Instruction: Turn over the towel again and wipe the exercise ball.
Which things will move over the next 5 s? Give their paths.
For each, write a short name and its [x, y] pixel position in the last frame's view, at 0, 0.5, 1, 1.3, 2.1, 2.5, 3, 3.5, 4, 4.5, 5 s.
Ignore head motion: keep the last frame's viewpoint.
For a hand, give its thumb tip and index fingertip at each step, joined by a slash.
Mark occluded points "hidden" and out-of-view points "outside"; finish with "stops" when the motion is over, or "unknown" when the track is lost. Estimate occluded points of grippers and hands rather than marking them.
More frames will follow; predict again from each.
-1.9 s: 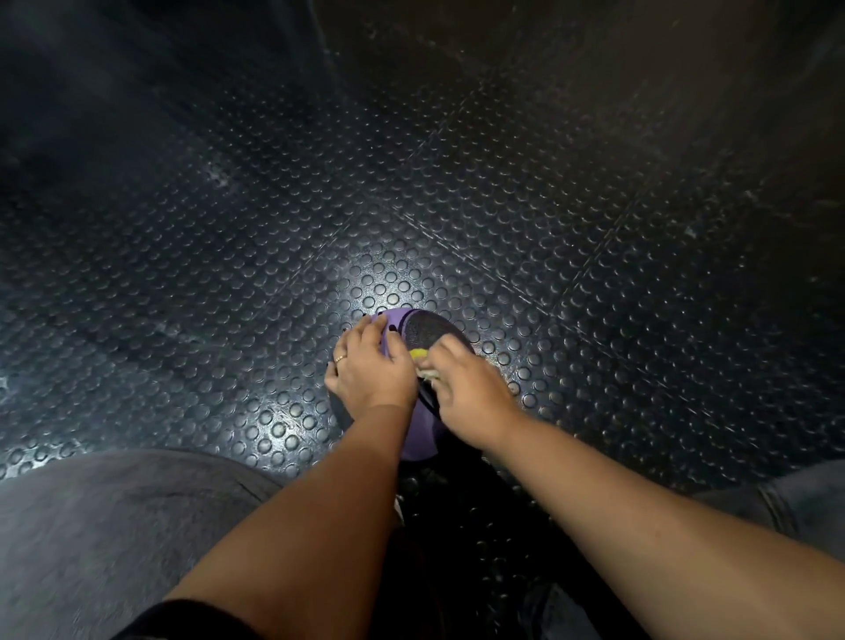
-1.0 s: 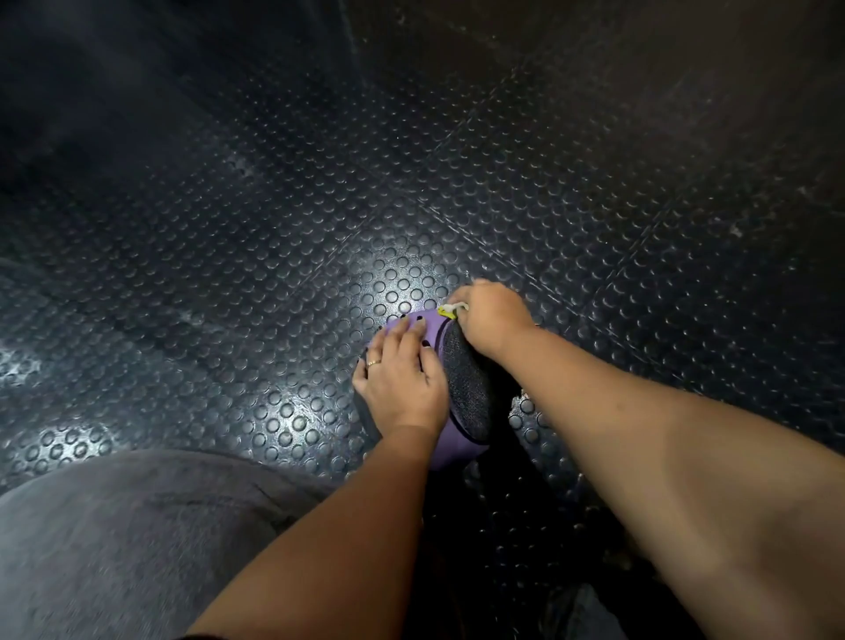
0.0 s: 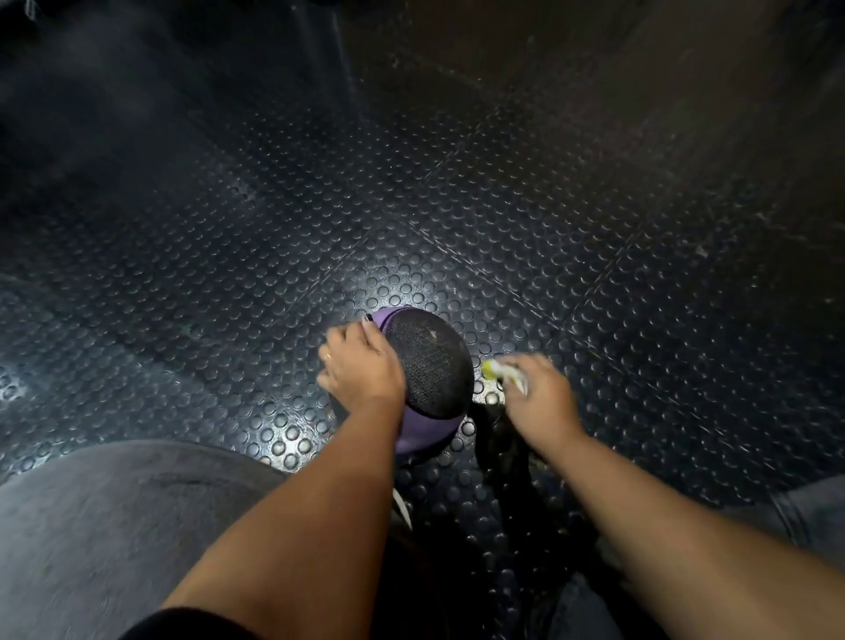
purple and black medicine ball: [403, 380] [406, 372] [414, 359] [414, 360] [408, 354] [411, 356] [393, 365] [403, 392] stops
dark towel with yellow trim: [502, 402] [429, 340] [461, 377] [430, 321] [412, 320] [449, 412] [518, 402] [483, 370] [461, 408] [420, 361] [472, 430]
left hand: [365, 323]/[363, 326] [398, 326]/[397, 310] [388, 300]/[398, 292] [387, 310]/[396, 297] [375, 302]/[384, 295] [373, 296]/[385, 297] [340, 316]/[343, 315] [379, 335]/[350, 338] [377, 342]/[353, 348] [386, 354]/[359, 353] [386, 358]/[362, 356]
right hand: [511, 386]/[498, 366] [439, 346]/[415, 335] [479, 383]/[453, 367] [442, 318]/[419, 300] [421, 325]/[397, 312] [462, 420]/[443, 414] [522, 366]/[538, 352] [482, 351]/[482, 329] [479, 430]/[451, 403] [435, 380]/[413, 355] [479, 381]/[470, 394]

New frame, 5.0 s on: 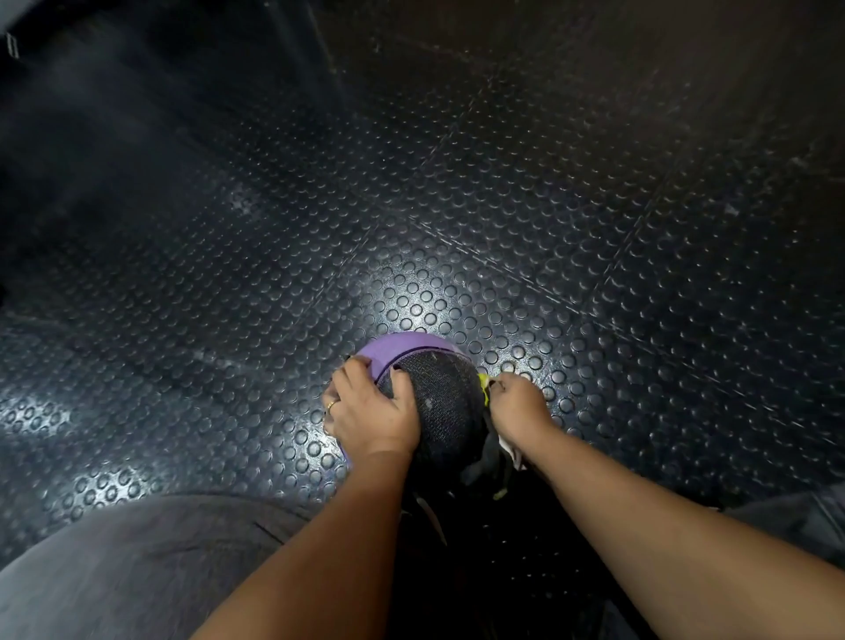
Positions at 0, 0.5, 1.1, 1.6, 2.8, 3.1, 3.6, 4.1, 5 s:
purple and black medicine ball: [413, 409] [409, 408] [417, 408] [415, 406] [407, 365] [394, 371] [400, 375] [397, 376] [408, 383]
dark towel with yellow trim: [495, 435] [423, 377] [457, 372] [464, 368] [451, 365] [455, 341] [479, 427] [415, 351] [475, 398]
left hand: [394, 372]/[371, 371] [401, 377]/[381, 374] [402, 377]/[392, 370] [386, 369]/[380, 363] [382, 306]/[372, 297] [359, 318]/[358, 306] [373, 331]/[362, 307] [381, 334]/[368, 310] [385, 349]/[375, 314]
right hand: [497, 383]/[489, 398] [419, 374]/[411, 361] [454, 363]/[449, 351] [472, 360]/[463, 349] [448, 368]/[438, 350] [455, 347]/[459, 330] [477, 392]/[469, 385] [420, 345]/[405, 340] [472, 352]/[468, 354]

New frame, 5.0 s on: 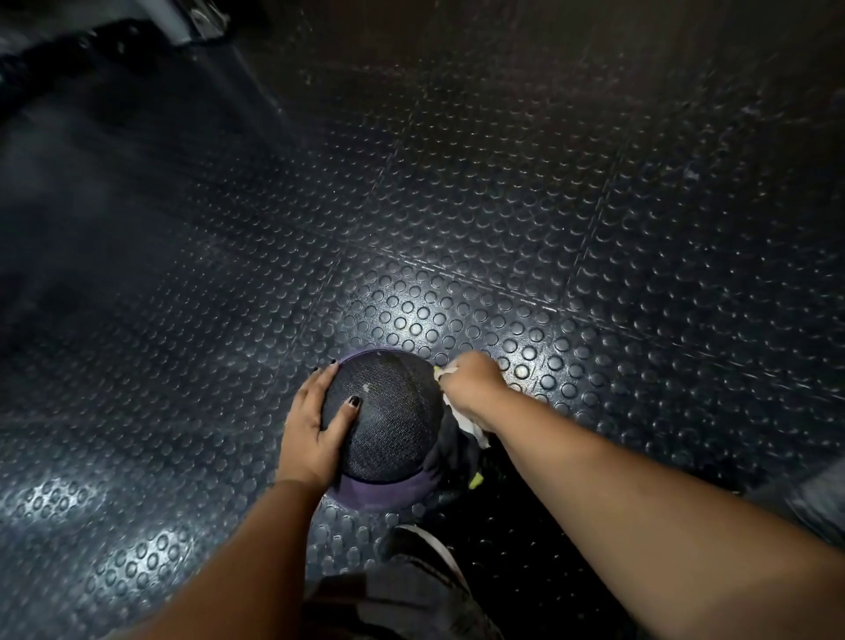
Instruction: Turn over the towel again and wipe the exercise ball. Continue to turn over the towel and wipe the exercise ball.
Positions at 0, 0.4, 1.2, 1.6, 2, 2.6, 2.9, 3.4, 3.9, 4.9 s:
purple and black medicine ball: [384, 430] [387, 430] [423, 402] [418, 418] [421, 422] [417, 415] [418, 413] [420, 395] [396, 388] [396, 400]
dark towel with yellow trim: [459, 429] [479, 421] [509, 347] [592, 393] [583, 391] [646, 379] [666, 420] [572, 416] [537, 419] [426, 355]
left hand: [352, 401]/[339, 363] [354, 398]/[340, 362] [401, 340]/[368, 322] [400, 373]/[379, 348] [403, 405]/[384, 365] [388, 397]/[375, 356] [393, 393]/[376, 352] [390, 350]/[379, 325] [325, 369]/[315, 363] [360, 376]/[354, 344]
right hand: [448, 380]/[445, 383] [456, 376]/[449, 371] [510, 328]/[505, 290] [591, 324]/[571, 306] [576, 334]/[561, 334] [693, 246]/[587, 243] [629, 324]/[607, 346] [550, 396]/[555, 340] [528, 342]/[524, 356] [445, 368]/[418, 337]

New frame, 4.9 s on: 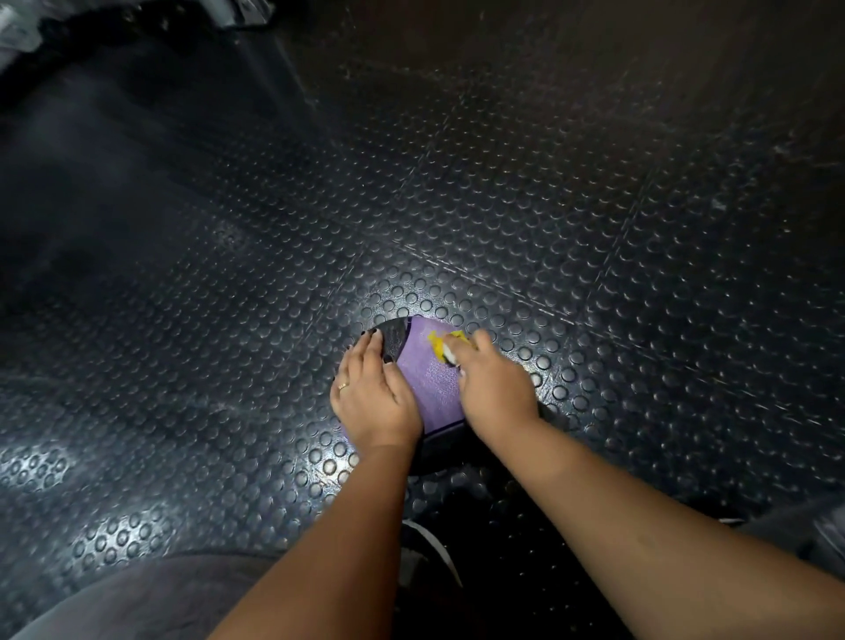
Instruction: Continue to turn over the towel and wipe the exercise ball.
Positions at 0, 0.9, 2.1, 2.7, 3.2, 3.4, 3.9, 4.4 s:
dark towel with yellow trim: [450, 351] [424, 338] [437, 333] [500, 409] [422, 405] [433, 389] [389, 407] [491, 412]
left hand: [385, 364]/[379, 333] [389, 372]/[377, 346] [406, 385]/[394, 354] [364, 369]/[357, 341] [360, 376]/[349, 349] [356, 374]/[344, 348] [357, 379]/[341, 355] [355, 394]/[340, 367]
right hand: [467, 365]/[443, 332] [448, 334]/[432, 325] [457, 331]/[440, 317] [502, 416]/[493, 381] [437, 431]/[414, 386] [441, 421]/[425, 379] [393, 422]/[386, 399] [491, 396]/[482, 385]

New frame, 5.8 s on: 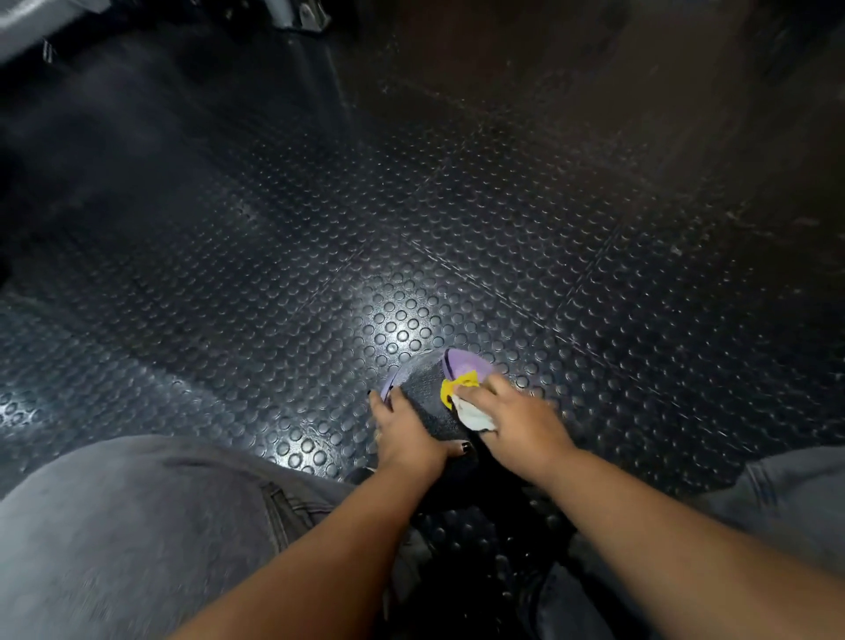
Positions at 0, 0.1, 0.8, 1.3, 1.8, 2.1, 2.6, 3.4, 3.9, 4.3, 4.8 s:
purple and black medicine ball: [442, 416] [443, 419] [451, 427] [442, 431] [441, 434] [441, 432] [444, 431] [442, 423] [442, 423] [441, 423] [449, 421]
dark towel with yellow trim: [467, 406] [469, 408] [483, 413] [482, 402] [483, 385] [490, 379] [472, 382] [457, 409] [474, 389] [479, 392] [527, 468]
left hand: [466, 444]/[393, 386] [468, 447]/[385, 394] [492, 462]/[405, 429] [470, 472]/[417, 445] [454, 465]/[414, 434] [445, 451]/[406, 426] [448, 452]/[401, 420] [434, 436]/[403, 408] [439, 433]/[401, 410] [432, 435]/[411, 412] [442, 433]/[398, 409]
right hand: [480, 426]/[453, 386] [480, 428]/[456, 393] [502, 431]/[470, 392] [487, 415]/[472, 388] [493, 399]/[478, 371] [500, 389]/[484, 366] [483, 391]/[466, 367] [468, 428]/[449, 397] [478, 402]/[472, 379] [484, 405]/[485, 383] [527, 411]/[527, 411]

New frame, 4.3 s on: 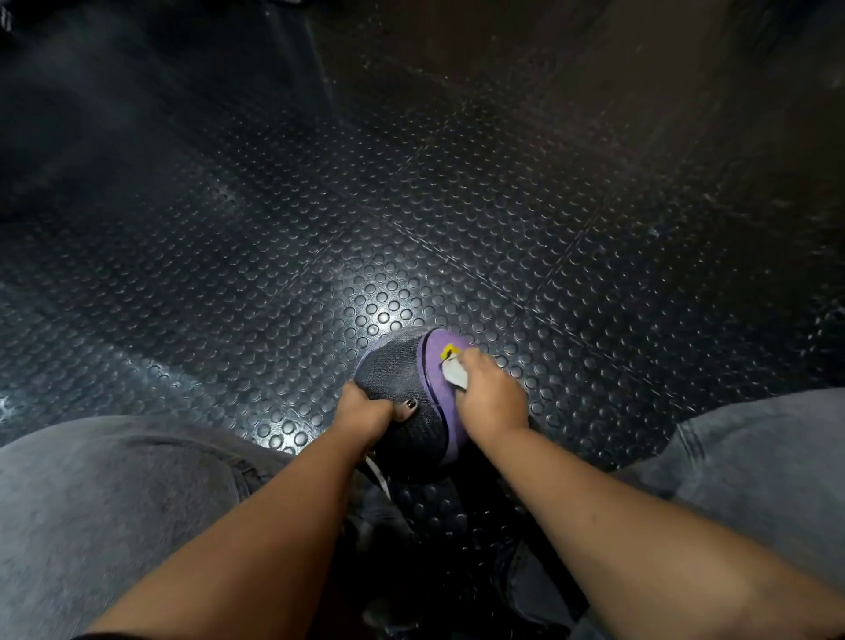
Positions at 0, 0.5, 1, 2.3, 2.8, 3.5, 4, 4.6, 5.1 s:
purple and black medicine ball: [417, 401] [425, 399] [419, 397] [402, 392] [396, 401] [399, 401] [405, 407] [411, 411] [423, 412]
dark towel with yellow trim: [454, 369] [502, 444] [439, 362] [423, 352] [440, 354] [473, 439] [437, 361] [470, 380] [488, 424]
left hand: [408, 413]/[387, 391] [418, 410]/[376, 388] [423, 410]/[382, 393] [423, 381]/[364, 398] [414, 394]/[349, 392] [408, 406]/[351, 378] [425, 425]/[363, 369] [435, 446]/[356, 366] [438, 452]/[363, 361]
right hand: [459, 382]/[460, 361] [503, 389]/[504, 389] [445, 366]/[445, 356] [421, 351]/[412, 348] [442, 354]/[444, 349] [473, 391]/[463, 394] [430, 365]/[434, 356] [469, 385]/[472, 381] [497, 406]/[491, 401]

